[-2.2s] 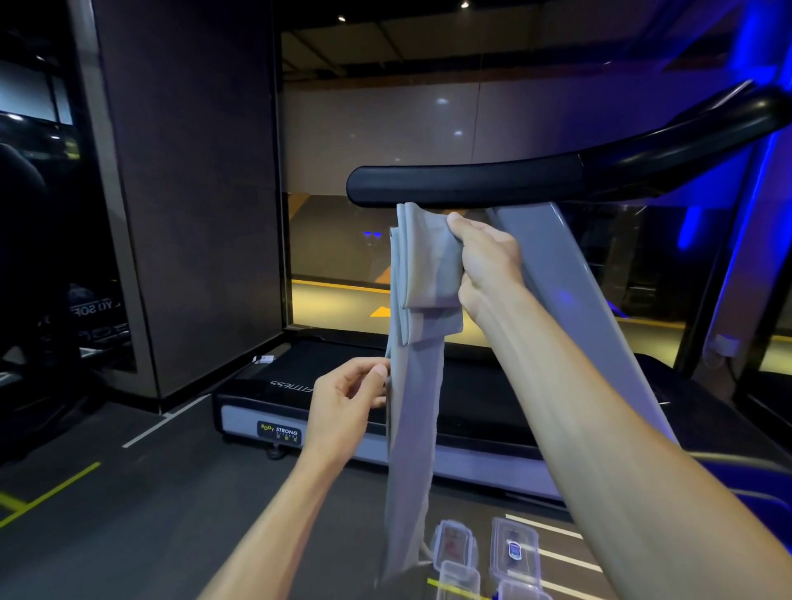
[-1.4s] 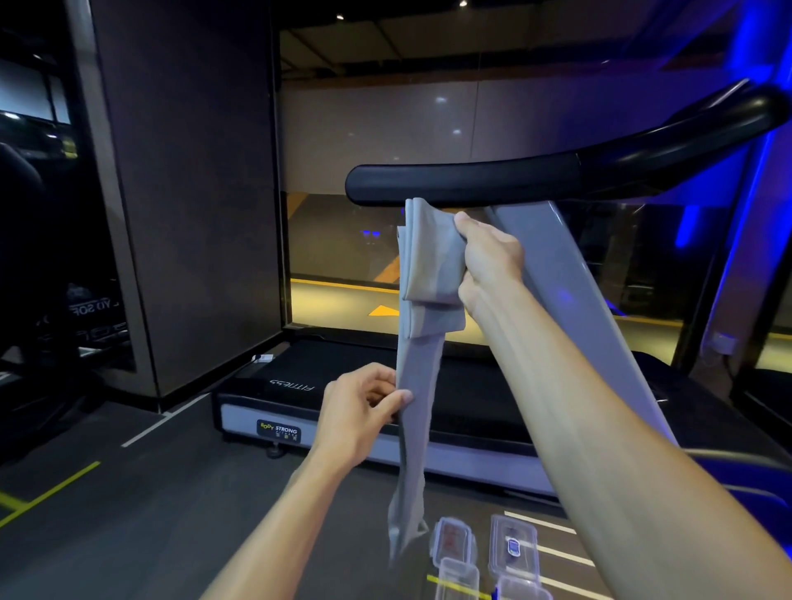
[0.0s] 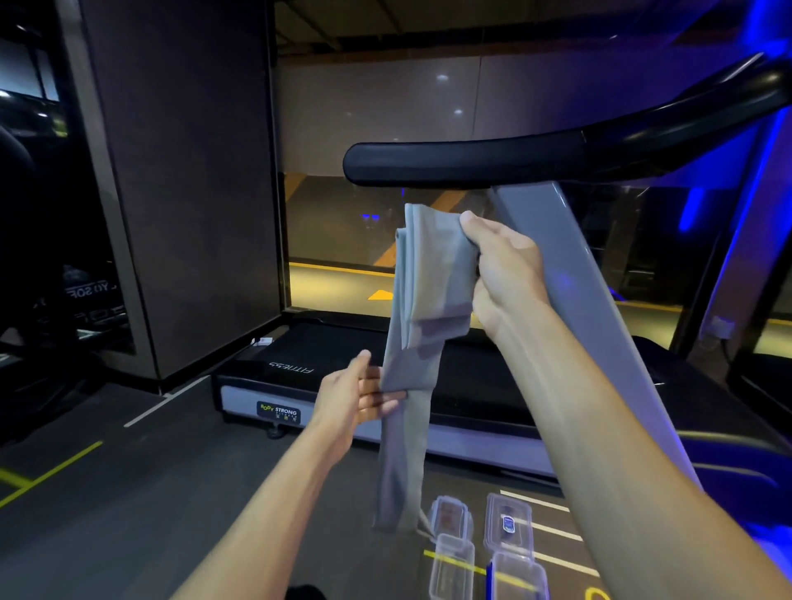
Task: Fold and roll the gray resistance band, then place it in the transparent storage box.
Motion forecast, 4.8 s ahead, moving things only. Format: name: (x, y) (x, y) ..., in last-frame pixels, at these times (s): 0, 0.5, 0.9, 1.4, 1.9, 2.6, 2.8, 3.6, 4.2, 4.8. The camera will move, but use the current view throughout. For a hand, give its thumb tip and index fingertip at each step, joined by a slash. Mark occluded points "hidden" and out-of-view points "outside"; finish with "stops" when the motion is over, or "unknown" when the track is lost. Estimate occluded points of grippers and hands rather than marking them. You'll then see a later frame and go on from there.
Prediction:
gray resistance band: (421, 334) (397, 478) (404, 440) (423, 428) (420, 430) (420, 372) (419, 364) (425, 354) (427, 361) (431, 322)
left hand: (373, 357)/(388, 375) (369, 395)/(372, 370) (383, 373)/(383, 345) (408, 359)/(409, 349) (412, 370)/(409, 341) (353, 454)/(358, 424) (389, 480)/(381, 456) (398, 485)/(383, 474) (390, 491)/(375, 504) (376, 464)/(366, 440)
right hand: (462, 216)/(458, 225) (417, 439)/(413, 445) (437, 392)/(432, 397) (464, 369)/(459, 371) (460, 356)/(456, 360) (458, 296)/(454, 299) (450, 285)/(446, 289) (464, 276)/(463, 281) (462, 284)/(458, 289) (462, 242)/(458, 247)

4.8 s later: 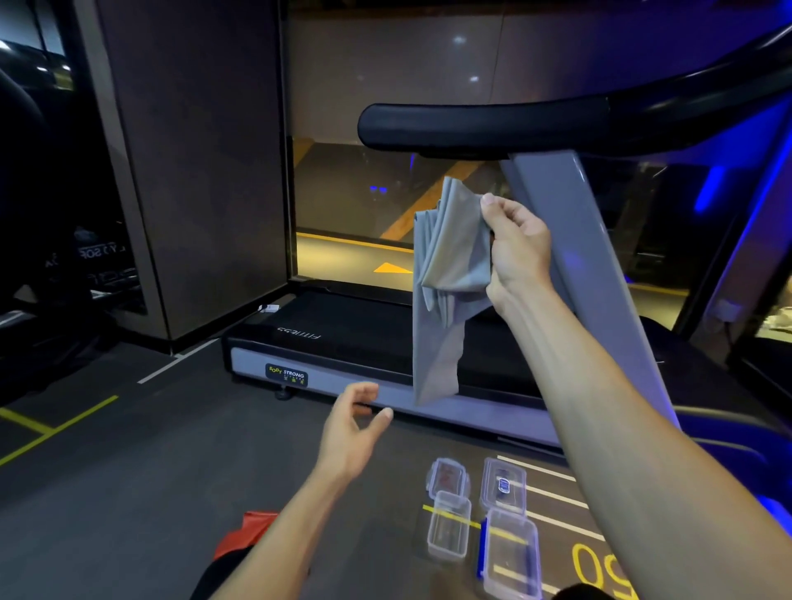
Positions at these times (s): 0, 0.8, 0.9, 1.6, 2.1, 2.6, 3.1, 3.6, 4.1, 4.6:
gray resistance band: (448, 278) (445, 297) (446, 293) (432, 335) (387, 396) (365, 408) (362, 494) (359, 495) (358, 495) (357, 488)
left hand: (388, 413)/(379, 391) (434, 401)/(414, 353) (432, 360)/(413, 313) (419, 359)/(421, 326) (383, 381)/(382, 379) (359, 405)/(356, 403) (356, 492)/(354, 491) (354, 501)/(344, 482) (354, 501)/(340, 492) (351, 502)/(342, 470)
right hand: (484, 200)/(480, 205) (483, 208)/(481, 213) (484, 207)/(480, 211) (461, 262)/(460, 266) (399, 362)/(398, 362) (375, 394)/(373, 395) (370, 482)/(371, 482) (363, 479)/(364, 480) (372, 485)/(371, 487) (364, 483)/(364, 483)

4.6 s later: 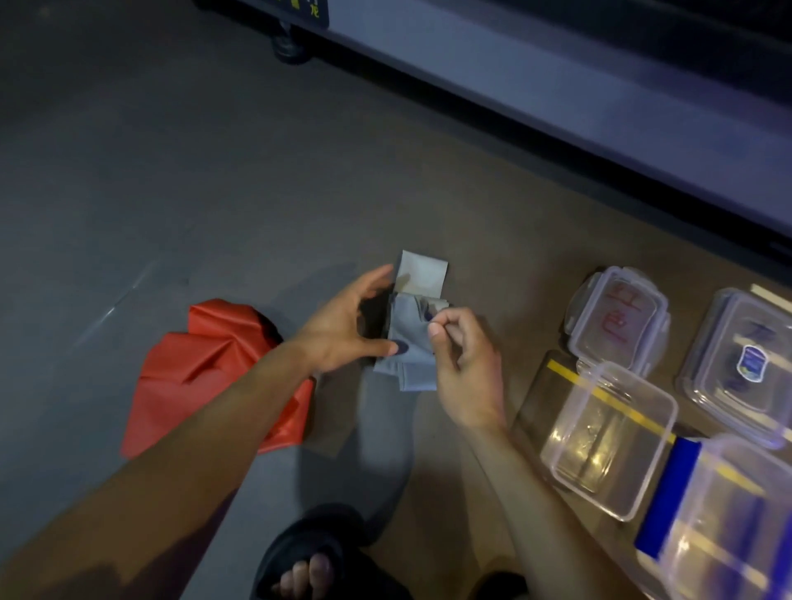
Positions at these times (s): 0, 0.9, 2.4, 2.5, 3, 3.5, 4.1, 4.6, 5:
gray resistance band: (416, 328) (423, 349) (426, 419) (441, 468) hidden hidden hidden hidden hidden
left hand: (399, 352)/(389, 270) (409, 376)/(413, 336) (379, 367)/(398, 381) (381, 365)/(418, 397) unknown
right hand: (434, 326)/(434, 328) (464, 359)/(463, 367) (508, 375)/(502, 395) (554, 368)/(544, 402) unknown

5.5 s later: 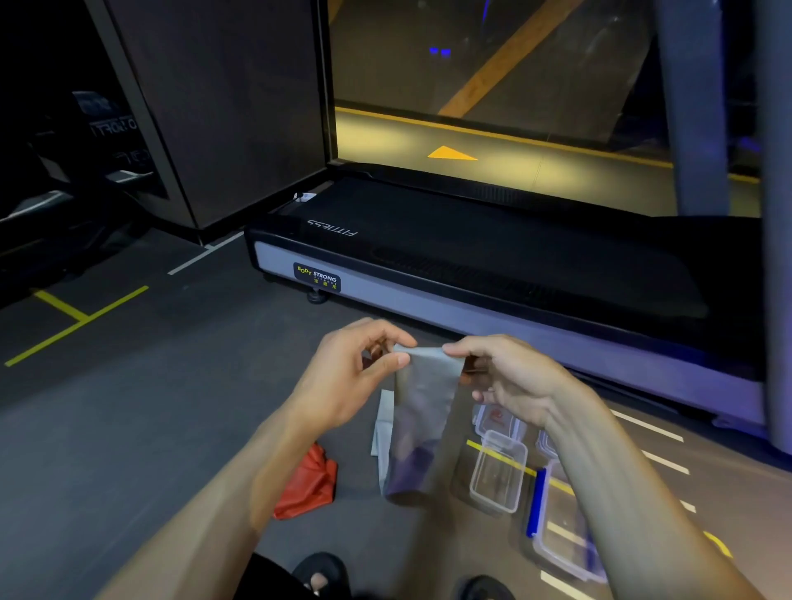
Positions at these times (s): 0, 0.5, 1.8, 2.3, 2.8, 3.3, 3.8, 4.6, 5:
gray resistance band: (418, 418) (415, 413) (432, 402) (425, 426) (424, 431) (428, 418) (445, 417) stops
left hand: (406, 357)/(414, 347) (407, 349)/(412, 349) (435, 348)/(442, 335) (427, 359)/(436, 360) (419, 363)/(431, 351) (428, 357)/(441, 332) (440, 357)/(456, 335) (444, 356)/(454, 353) (449, 357)/(456, 352)
right hand: (438, 353)/(442, 355) (443, 352)/(432, 340) (459, 343)/(459, 357) (456, 361)/(444, 365) (438, 373)/(449, 380) (444, 353)/(441, 364) (462, 358)/(462, 367) (468, 352)/(462, 351) (462, 353)/(467, 356)

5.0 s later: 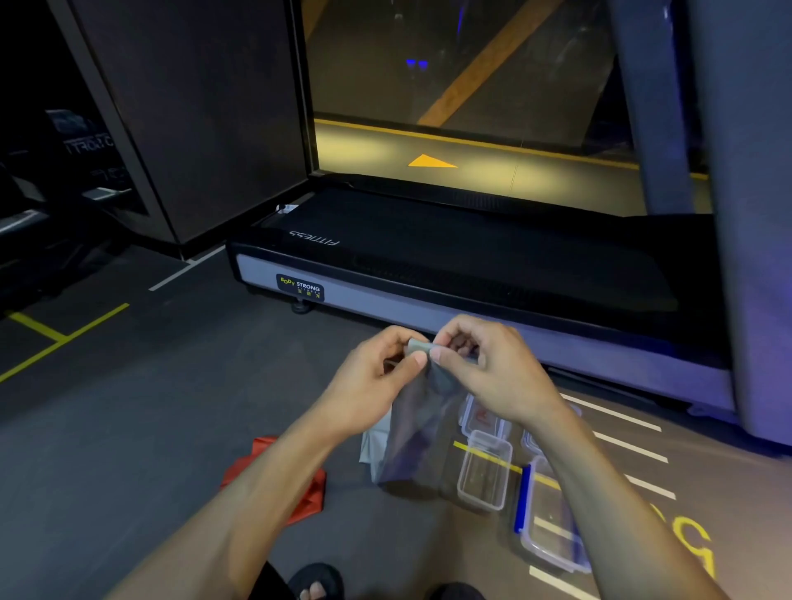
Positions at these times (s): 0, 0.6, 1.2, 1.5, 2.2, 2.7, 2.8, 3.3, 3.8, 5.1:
left hand: (421, 357)/(427, 352) (422, 370)/(426, 358) (421, 364)/(424, 340) (418, 362)/(422, 372) (411, 360)/(420, 358) (413, 368)/(419, 385) (414, 365)/(424, 379) (419, 362)/(425, 345) (421, 357)/(428, 351) (412, 370)/(426, 362)
right hand: (432, 352)/(438, 355) (438, 359)/(433, 370) (429, 364)/(433, 362) (436, 354)/(438, 352) (420, 375)/(430, 359) (437, 352)/(441, 350) (439, 350)/(439, 353) (438, 345)/(429, 353) (424, 353)/(429, 351) (439, 336)/(433, 347)

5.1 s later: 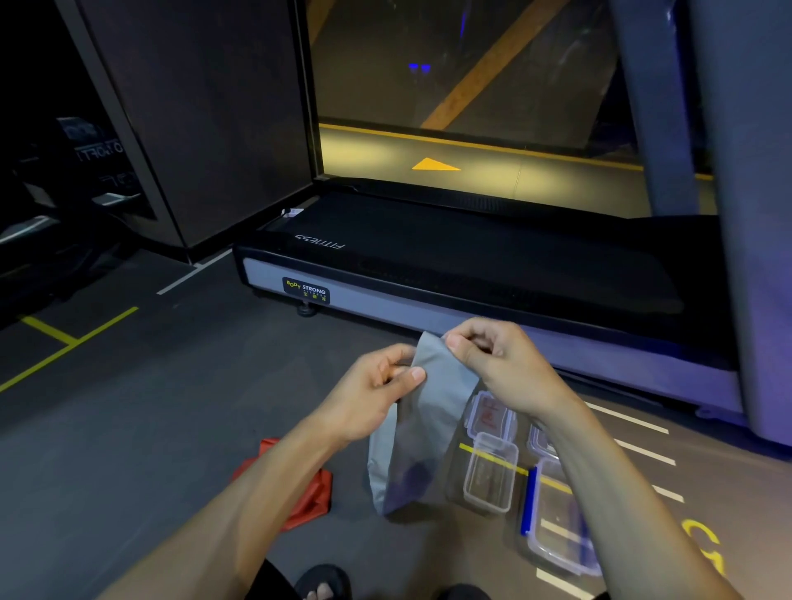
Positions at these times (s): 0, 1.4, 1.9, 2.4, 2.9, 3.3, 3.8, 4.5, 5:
left hand: (420, 372)/(433, 363) (415, 354)/(421, 349) (418, 361)/(428, 346) (421, 355)/(429, 344) (421, 361)/(434, 369) (424, 354)/(433, 339) (416, 363)/(429, 345) (412, 357)/(424, 355) (414, 368)/(430, 351)
right hand: (446, 338)/(440, 348) (425, 334)/(438, 370) (432, 336)/(435, 360) (425, 356)/(430, 353) (440, 339)/(444, 343) (441, 335)/(450, 363) (429, 357)/(445, 348) (421, 361)/(429, 357) (442, 338)/(448, 362)

